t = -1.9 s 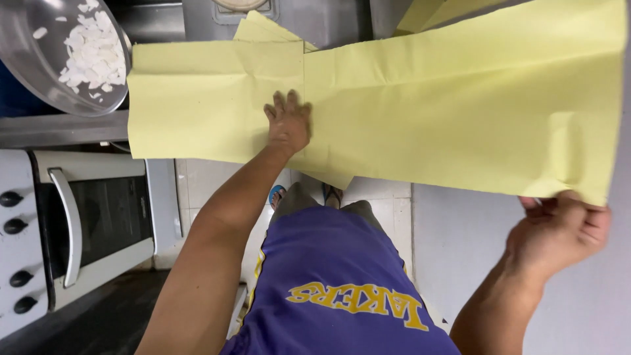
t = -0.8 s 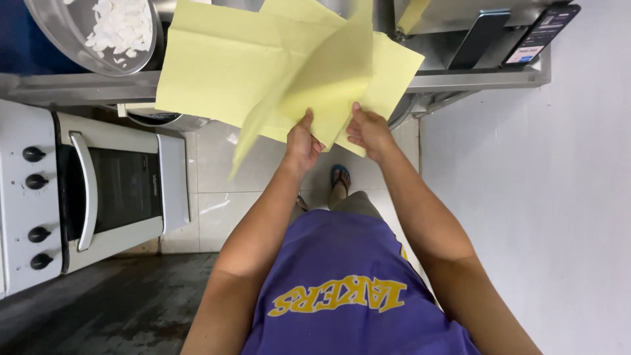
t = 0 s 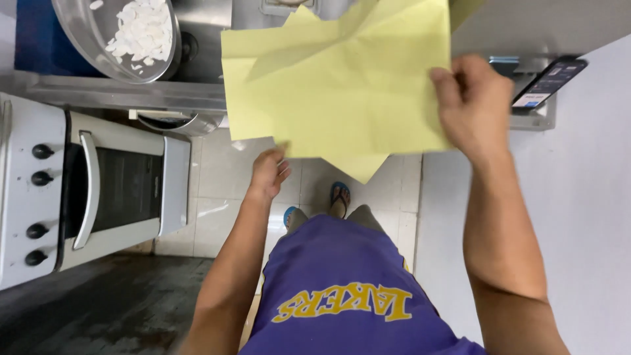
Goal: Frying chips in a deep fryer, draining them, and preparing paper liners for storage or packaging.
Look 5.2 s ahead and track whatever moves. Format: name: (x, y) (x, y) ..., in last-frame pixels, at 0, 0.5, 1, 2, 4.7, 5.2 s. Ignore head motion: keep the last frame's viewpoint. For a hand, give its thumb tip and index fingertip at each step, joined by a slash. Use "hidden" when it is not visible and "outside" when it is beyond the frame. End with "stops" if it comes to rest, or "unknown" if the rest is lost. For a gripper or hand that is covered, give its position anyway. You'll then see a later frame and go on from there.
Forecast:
yellow paper sheet: (355, 89) (465, 149) (416, 164) (349, 184) (493, 172) (507, 147)
left hand: (281, 145)/(276, 145) (417, 134)/(450, 45) unknown
right hand: (443, 70)/(451, 85) (516, 104)/(502, 93) (489, 175)/(521, 132) (459, 198)/(452, 178) (567, 254)/(564, 232) (559, 246)/(566, 230)

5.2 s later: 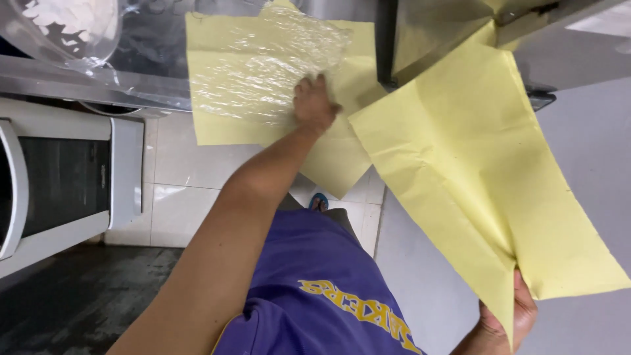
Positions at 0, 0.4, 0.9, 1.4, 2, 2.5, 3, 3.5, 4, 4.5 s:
yellow paper sheet: (478, 173) (459, 177) (406, 193) (411, 193) (383, 191) (347, 184) (329, 174) (345, 164) (345, 150) (337, 133)
clear plastic bag marked BBQ: (217, 64) (240, 66) (269, 82) (301, 92) (297, 115) (291, 132) (302, 141) (348, 158) (350, 153) (336, 128)
left hand: (340, 106)/(319, 76) (320, 107)/(324, 108) (322, 105)/(324, 106) (351, 113)/(354, 112) (359, 168)/(364, 168) (337, 191)/(342, 189) (357, 203)/(358, 203) (397, 276)/(400, 272) (377, 266)/(396, 267) (383, 227)/(384, 223)
right hand: (514, 274)/(520, 256) (513, 260)/(512, 238) (469, 234)/(474, 218) (470, 231)/(475, 216) (413, 223)/(398, 214) (391, 207)/(376, 207) (386, 220)/(394, 215) (342, 114)/(361, 87) (323, 125)/(340, 104) (340, 203)/(337, 185)

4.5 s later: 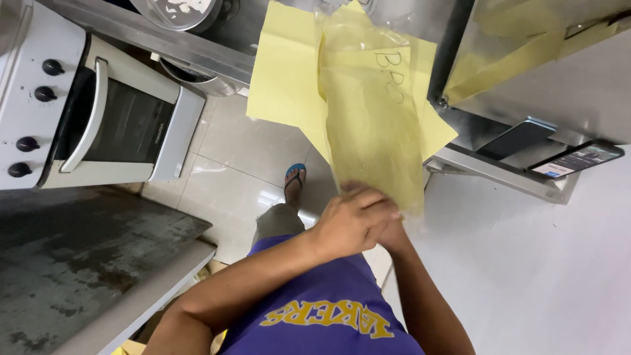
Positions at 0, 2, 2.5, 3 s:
yellow paper sheet: (373, 128) (503, 309) (481, 308) (439, 258)
clear plastic bag marked BBQ: (373, 123) (506, 317) (490, 316) (454, 276)
left hand: (392, 215)/(394, 212) (365, 207)/(377, 202) (375, 183)/(389, 176) (357, 140)/(355, 138)

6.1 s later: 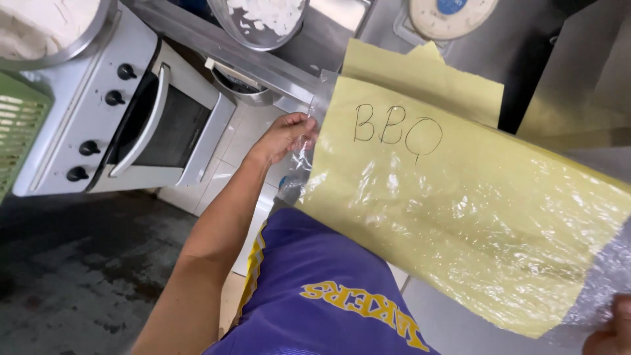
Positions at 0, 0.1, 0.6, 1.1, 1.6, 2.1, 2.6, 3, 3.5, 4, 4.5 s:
yellow paper sheet: (458, 202) (442, 191) (389, 148) (309, 19) (248, 8) stops
clear plastic bag marked BBQ: (473, 207) (459, 198) (412, 157) (318, 31) (250, 23) stops
yellow paper sheet: hidden hidden hidden hidden (415, 120) (415, 120) (419, 126) (426, 121) stops
left hand: (315, 123)/(313, 127) (306, 104)/(309, 117) (259, 105)/(262, 101) outside (243, 104)/(224, 79) (345, 133)/(316, 119) (355, 152)/(352, 152) (387, 155)/(383, 158) (395, 160)/(386, 160) (380, 164)/(379, 149) (391, 157)/(389, 161)
right hand: (613, 305)/(612, 296) (590, 292)/(579, 291) (521, 238)/(525, 250) (397, 120)/(399, 123) (307, 167)/(308, 164) (420, 211)/(416, 211) (411, 180)/(412, 175) (379, 168)/(388, 158) (393, 166)/(391, 161) (405, 171)/(399, 169) (403, 173)/(401, 171)

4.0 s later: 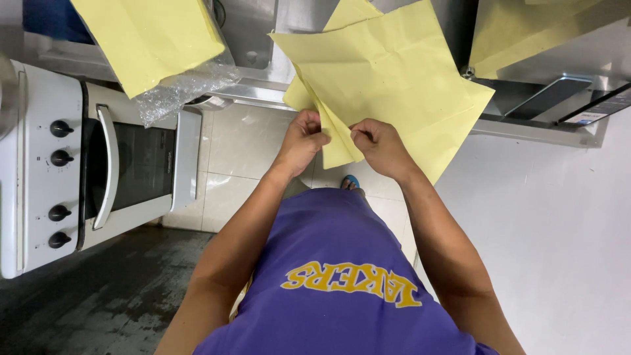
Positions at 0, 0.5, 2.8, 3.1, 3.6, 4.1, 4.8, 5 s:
yellow paper sheet: (370, 77) (373, 76) (571, 169) outside (338, 67) (366, 75) (543, 218) outside
left hand: (331, 137)/(327, 122) (341, 126)/(341, 130) (416, 94)/(427, 83) (496, 252)/(510, 152) (397, 145)/(386, 164) (413, 154)/(410, 157) outside outside

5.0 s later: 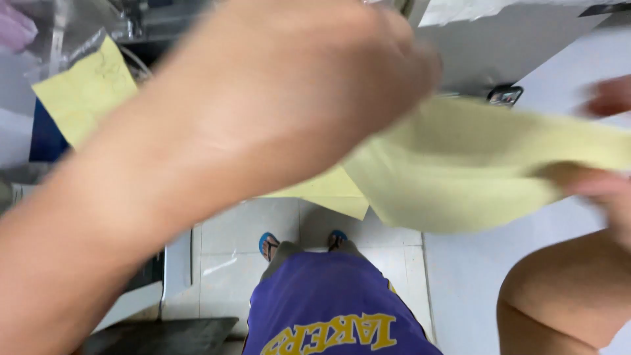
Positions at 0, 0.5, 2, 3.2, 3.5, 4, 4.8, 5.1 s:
yellow paper sheet: (463, 163) (275, 86) (350, 179) (322, 189) (331, 174) (361, 164) (373, 181) (397, 172)
clear plastic bag: hidden hidden hidden (148, 110) (129, 128) (155, 138) (185, 149) (183, 132)
left hand: (335, 69)/(349, 100) outside unknown
right hand: (568, 168)/(589, 93) (392, 159)/(398, 139) (407, 212)/(407, 209) (382, 205)/(383, 202) (382, 214)/(387, 210) (392, 216)/(396, 216) (417, 225)/(426, 231) (451, 246)/(448, 237)

